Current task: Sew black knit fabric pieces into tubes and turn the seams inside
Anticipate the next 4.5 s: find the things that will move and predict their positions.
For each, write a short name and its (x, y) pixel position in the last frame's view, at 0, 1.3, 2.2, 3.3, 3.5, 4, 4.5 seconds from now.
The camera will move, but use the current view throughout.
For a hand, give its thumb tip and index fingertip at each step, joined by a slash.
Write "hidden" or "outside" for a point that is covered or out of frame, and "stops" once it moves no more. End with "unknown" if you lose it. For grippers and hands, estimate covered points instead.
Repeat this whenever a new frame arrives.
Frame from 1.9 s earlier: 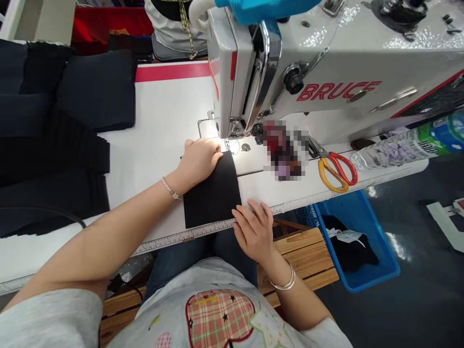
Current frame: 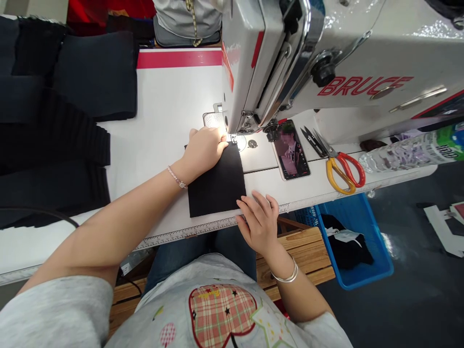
left hand: (224, 142)/(221, 148) (225, 141)/(217, 146) (223, 140)/(218, 145) (229, 163)/(235, 164) (229, 166)/(234, 168) (231, 173)/(234, 170) (225, 179)/(239, 176)

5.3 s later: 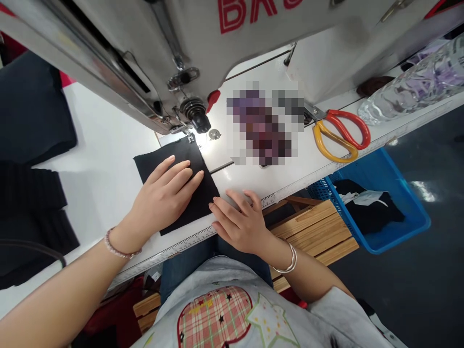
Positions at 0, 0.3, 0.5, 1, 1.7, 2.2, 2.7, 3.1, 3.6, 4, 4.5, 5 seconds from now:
black knit fabric piece: (178, 184) (175, 182) (176, 184) (175, 181) (166, 164) (158, 155) (153, 150) stops
left hand: (189, 188)/(210, 176) (194, 188)/(205, 176) (197, 185)/(209, 175) (192, 179)/(202, 167) (186, 164)/(194, 154) (180, 156)/(186, 151) (182, 160)/(192, 161) (193, 175)/(200, 173) (192, 177)/(198, 172) (190, 175)/(197, 172) (193, 175)/(200, 171) (194, 177)/(200, 172)
right hand: (215, 222)/(209, 208) (214, 221)/(210, 206) (216, 219)/(212, 204) (210, 215)/(210, 197) (199, 206)/(201, 182) (192, 199)/(196, 172) (190, 194)/(194, 169) (193, 191)/(194, 170) (210, 179)/(209, 169) (205, 184)/(204, 172) (203, 185)/(203, 172) (213, 178)/(211, 171)

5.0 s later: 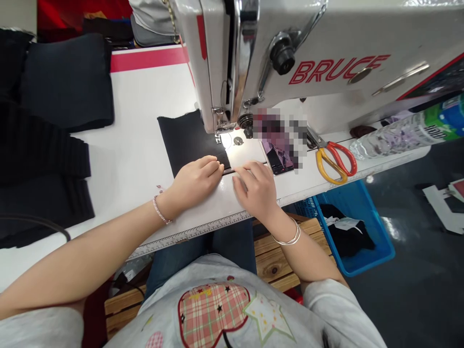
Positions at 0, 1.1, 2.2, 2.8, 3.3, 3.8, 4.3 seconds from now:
black knit fabric piece: (192, 145) (191, 144) (182, 125) (179, 118) stops
left hand: (220, 172)/(224, 169) (216, 176)/(226, 169) (205, 157)/(218, 153) (203, 149)/(215, 148) stops
right hand: (236, 176)/(233, 171) (229, 175)/(227, 166) (219, 162)/(223, 155) stops

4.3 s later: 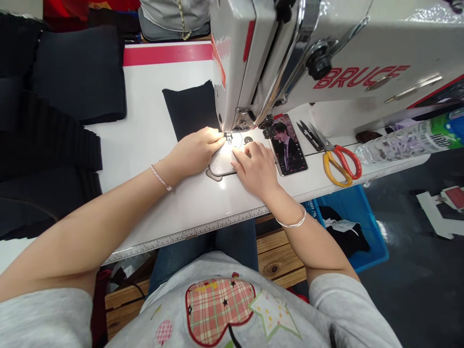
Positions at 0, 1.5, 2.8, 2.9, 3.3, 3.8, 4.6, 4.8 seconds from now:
black knit fabric piece: (192, 115) (174, 121) (179, 211) (179, 212) (183, 231) (189, 254) (190, 260) (190, 262)
left hand: (215, 146)/(224, 148) (210, 153)/(210, 154) (149, 206)/(146, 187) (151, 209)/(146, 190) (156, 241)/(131, 177) (163, 281)/(161, 232) (175, 277)/(167, 278) (174, 274)/(156, 283)
right hand: (233, 161)/(233, 153) (238, 158)/(236, 151) (237, 232)/(232, 227) (233, 231)/(229, 226) (225, 237)/(231, 215) (232, 260)/(240, 242) (219, 256)/(249, 266) (217, 258)/(246, 264)

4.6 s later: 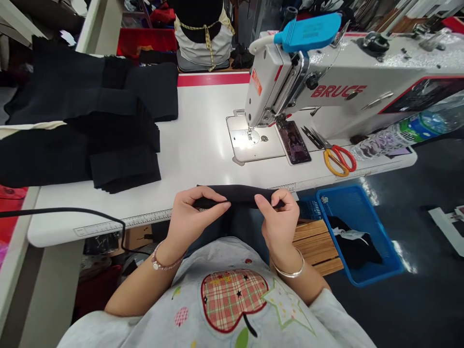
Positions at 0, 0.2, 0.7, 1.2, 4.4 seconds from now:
black knit fabric piece: (236, 196) (236, 198) (226, 200) (222, 202) (245, 200)
left hand: (229, 202)/(223, 203) (227, 202)/(216, 206) (218, 194)/(201, 172) (211, 194)/(196, 175) (246, 214)/(239, 204)
right hand: (255, 194)/(272, 208) (254, 195)/(270, 207) (281, 184)/(279, 181) (289, 160)/(296, 147) (261, 206)/(273, 197)

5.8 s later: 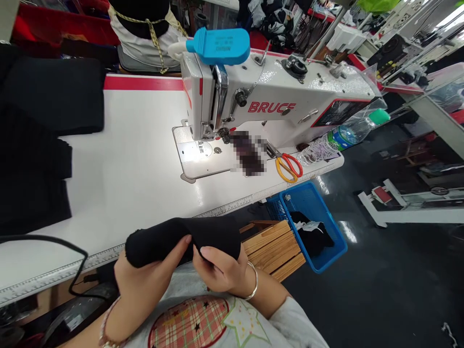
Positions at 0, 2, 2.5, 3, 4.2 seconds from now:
black knit fabric piece: (183, 240) (169, 211) (160, 216) (173, 208) (161, 199)
right hand: (196, 253)/(192, 255) (180, 236)/(202, 205) (177, 239)/(183, 244) (186, 233)/(185, 237) (173, 226)/(168, 213)

